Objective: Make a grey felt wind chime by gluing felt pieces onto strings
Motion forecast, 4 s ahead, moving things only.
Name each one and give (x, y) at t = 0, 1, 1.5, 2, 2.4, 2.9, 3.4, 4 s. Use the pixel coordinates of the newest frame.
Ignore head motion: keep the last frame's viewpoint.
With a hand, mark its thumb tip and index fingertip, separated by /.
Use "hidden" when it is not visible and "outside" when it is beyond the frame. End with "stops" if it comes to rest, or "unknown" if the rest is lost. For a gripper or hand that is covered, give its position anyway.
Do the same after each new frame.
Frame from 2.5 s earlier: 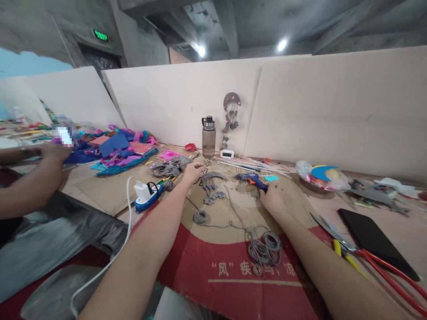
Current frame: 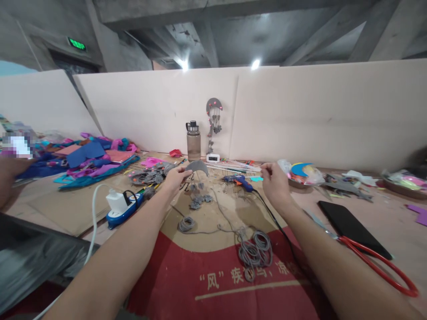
scissors with red and yellow handles: (350, 245) (338, 250) (334, 242) (269, 211) (233, 195) (221, 188) (221, 188) (225, 185)
right hand: (264, 170)/(260, 171) (353, 256)/(353, 257) (337, 248)/(343, 234) unknown

